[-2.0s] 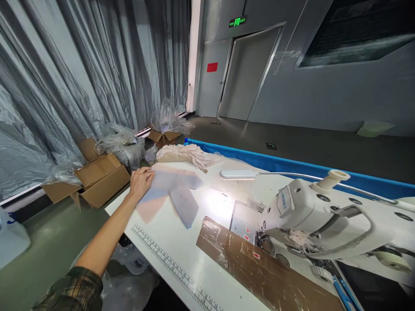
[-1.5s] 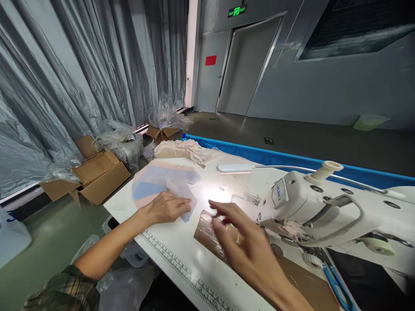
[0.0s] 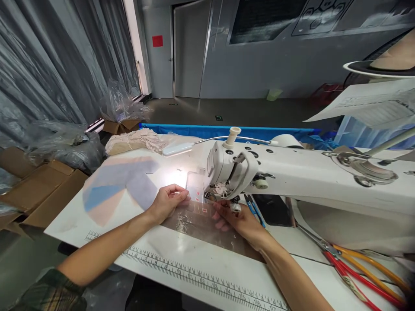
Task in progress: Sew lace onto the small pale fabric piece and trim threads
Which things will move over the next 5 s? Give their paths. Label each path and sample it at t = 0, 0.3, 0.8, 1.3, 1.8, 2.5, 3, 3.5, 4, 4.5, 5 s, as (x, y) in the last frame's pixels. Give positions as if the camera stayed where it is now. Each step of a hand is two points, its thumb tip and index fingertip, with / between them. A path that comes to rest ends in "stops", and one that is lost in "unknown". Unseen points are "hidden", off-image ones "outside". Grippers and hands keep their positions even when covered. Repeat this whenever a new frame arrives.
small pale sheer fabric piece: (198, 216) (197, 213) (196, 213) (209, 233) (206, 221) (184, 215) (186, 218) (182, 218) (182, 219) (179, 221) (191, 210)
left hand: (190, 192)/(186, 195) (186, 186)/(179, 191) (186, 185)/(181, 189) (190, 237)/(183, 229) (187, 211)/(185, 212) (177, 212)/(178, 197) (180, 208)/(176, 192) (180, 211)/(176, 194) (179, 214)/(176, 195) (180, 205)/(176, 191) (199, 209)/(198, 202)
right hand: (214, 203)/(215, 210) (217, 199)/(215, 208) (212, 204)/(212, 209) (235, 239)/(231, 238) (219, 221)/(223, 224) (206, 226)/(195, 216) (212, 216)/(199, 205) (211, 220)/(198, 211) (216, 223)/(202, 215) (214, 235)/(198, 230) (213, 227)/(201, 219)

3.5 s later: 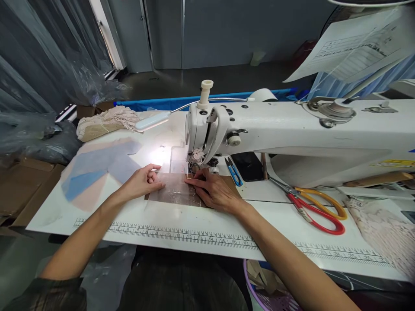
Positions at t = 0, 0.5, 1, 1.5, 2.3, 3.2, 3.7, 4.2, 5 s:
small pale sheer fabric piece: (171, 190) (170, 191) (168, 193) (178, 181) (176, 177) (179, 174) (178, 169) (175, 160) (182, 190)
left hand: (166, 184)/(162, 169) (165, 187)/(162, 171) (165, 178)/(161, 167) (185, 179)/(184, 174) (185, 178)/(187, 167) (186, 186)/(185, 183) (187, 181)/(186, 176) (187, 175)/(186, 170) (181, 197)/(180, 198)
right hand: (196, 186)/(184, 181) (200, 188)/(187, 183) (199, 199)/(184, 197) (198, 192)/(187, 187) (198, 189)/(187, 183) (198, 189)/(188, 181) (199, 188)/(188, 180) (197, 186)/(188, 175) (208, 178)/(197, 176)

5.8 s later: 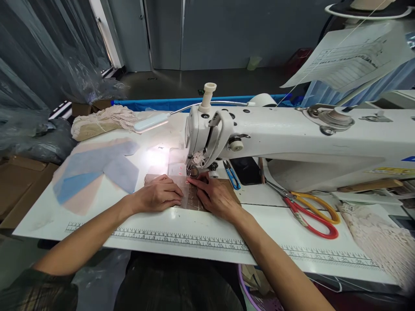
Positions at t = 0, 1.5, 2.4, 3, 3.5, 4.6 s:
small pale sheer fabric piece: (180, 192) (179, 183) (176, 171) (175, 163) (173, 160) (173, 156)
left hand: (182, 202)/(180, 203) (178, 206)/(181, 195) (181, 196)/(185, 181) (182, 191)/(183, 177) (183, 188)/(184, 173) (175, 163)/(179, 164)
right hand: (197, 187)/(187, 179) (194, 187)/(187, 179) (195, 187)/(187, 179) (204, 178)/(198, 179) (204, 176)/(203, 181) (209, 177)/(209, 183)

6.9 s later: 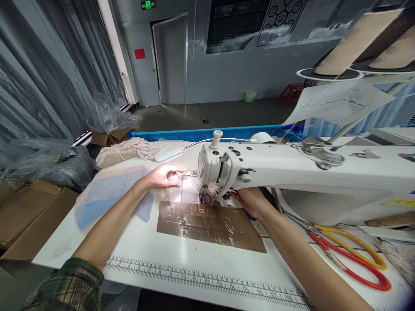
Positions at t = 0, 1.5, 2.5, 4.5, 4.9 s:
small pale sheer fabric piece: (182, 183) (184, 202) (176, 201) (182, 198) (179, 206)
red and yellow handled scissors: (326, 242) hidden (208, 221) (233, 232) (224, 224)
left hand: (180, 186)/(184, 172) (188, 209)/(190, 190) (188, 206)/(189, 183) (186, 197)/(186, 184) (193, 200)/(194, 184)

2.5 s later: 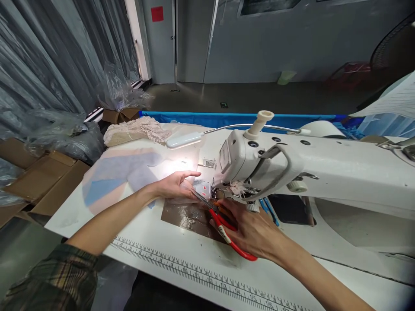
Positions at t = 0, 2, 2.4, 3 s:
red and yellow handled scissors: (219, 218) (255, 239) (245, 229) (230, 220)
left hand: (198, 200)/(202, 174) (197, 190)/(198, 174) (206, 195)/(208, 176) (204, 199)/(210, 177)
right hand: (219, 219)/(215, 202) (251, 235)/(242, 221) (239, 223)/(234, 210) (226, 218)/(228, 211)

